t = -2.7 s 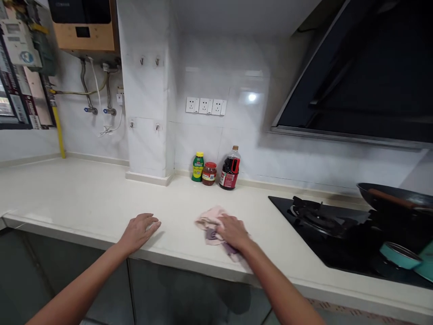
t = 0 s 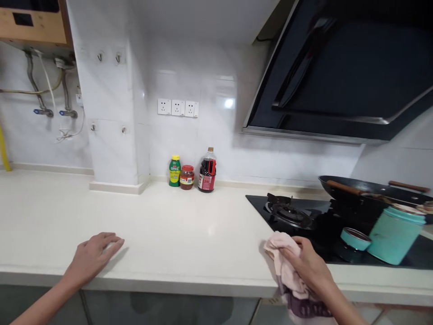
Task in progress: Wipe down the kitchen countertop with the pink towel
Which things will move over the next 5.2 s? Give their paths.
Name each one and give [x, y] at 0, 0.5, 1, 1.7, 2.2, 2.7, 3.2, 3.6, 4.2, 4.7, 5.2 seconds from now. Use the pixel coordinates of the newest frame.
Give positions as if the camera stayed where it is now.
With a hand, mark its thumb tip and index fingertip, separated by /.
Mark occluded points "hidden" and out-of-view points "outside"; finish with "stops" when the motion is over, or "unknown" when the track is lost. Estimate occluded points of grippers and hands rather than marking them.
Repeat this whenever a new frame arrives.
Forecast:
pink towel with purple pattern: [292, 274] [264, 245] [225, 209] [136, 214] [131, 267] [262, 256] [217, 220] [142, 256] [275, 264] [200, 284] [140, 282]
left hand: [118, 244]/[120, 243] [118, 248]/[120, 248] [120, 253]/[122, 250] [110, 244]/[112, 228] [95, 238]/[103, 228] [117, 242]/[120, 241] [114, 238]/[116, 239] [111, 238]/[113, 235] [114, 238]/[114, 239] [117, 239]/[117, 240] [110, 237]/[112, 241]
right hand: [283, 246]/[287, 244] [265, 251]/[260, 237] [220, 202]/[221, 197] [126, 214]/[126, 207] [127, 277]/[110, 264] [263, 263]/[257, 247] [209, 210]/[211, 204] [126, 270]/[122, 253] [268, 257]/[260, 248] [191, 301]/[182, 281] [135, 299]/[126, 271]

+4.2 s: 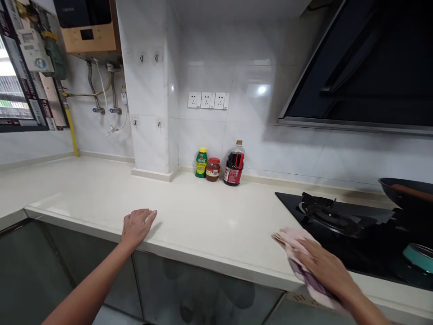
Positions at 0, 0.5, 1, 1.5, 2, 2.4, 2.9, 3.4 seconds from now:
pink towel with purple pattern: [304, 262] [225, 262] [175, 250] [301, 280] [298, 281] [298, 282] [279, 270] [180, 243]
left hand: [154, 214]/[153, 215] [156, 215]/[156, 215] [151, 212]/[152, 216] [207, 266]/[208, 251] [208, 263]/[209, 252] [207, 262]/[208, 252] [195, 231]/[195, 238] [163, 246]/[167, 235]
right hand: [296, 253]/[288, 244] [217, 274]/[209, 257] [172, 262]/[165, 239] [287, 257]/[286, 251] [288, 257]/[287, 253] [288, 258]/[286, 253] [255, 256]/[260, 242] [160, 251]/[162, 226]

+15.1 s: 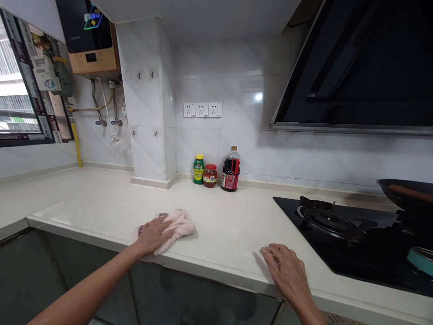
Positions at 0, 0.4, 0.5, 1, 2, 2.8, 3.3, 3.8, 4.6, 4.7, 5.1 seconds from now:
pink towel with purple pattern: [170, 228] [163, 212] [182, 213] [219, 263] [132, 245] [243, 282] [245, 282] [132, 259] [251, 287] [280, 291] [258, 295]
left hand: [171, 231]/[173, 222] [179, 210]/[172, 205] [198, 215]/[190, 208] [228, 288]/[227, 262] [115, 254]/[127, 235] [238, 312]/[241, 269] [233, 295]/[239, 275] [121, 258]/[128, 239] [243, 284]/[246, 268] [277, 290]/[279, 276] [243, 287]/[249, 273]
right hand: [265, 251]/[263, 253] [256, 251]/[259, 254] [256, 250]/[259, 254] [262, 253]/[260, 248] [259, 255]/[260, 253] [262, 257]/[260, 252] [272, 257]/[263, 255] [269, 264]/[262, 254] [266, 254]/[260, 252] [276, 251]/[262, 249] [271, 253]/[260, 254]

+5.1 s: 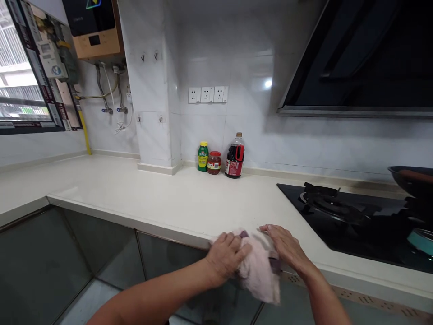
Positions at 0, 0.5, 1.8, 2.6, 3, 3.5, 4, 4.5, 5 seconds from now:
pink towel with purple pattern: [254, 264] [139, 229] [263, 262] [223, 228] [274, 233] [200, 213] [276, 205] [285, 244] [236, 212]
left hand: [241, 258]/[247, 246] [128, 228]/[140, 215] [249, 270]/[264, 243] [218, 193]/[219, 194] [214, 195]/[216, 196] [206, 185]/[209, 188] [215, 203]/[217, 201] [217, 204]/[219, 203] [215, 196]/[217, 200]
right hand: [269, 229]/[258, 231] [264, 229]/[256, 231] [252, 267]/[251, 244] [216, 209]/[220, 202] [254, 216]/[257, 210] [191, 208]/[187, 196] [262, 198]/[266, 193] [275, 240]/[274, 221] [235, 213]/[228, 204]

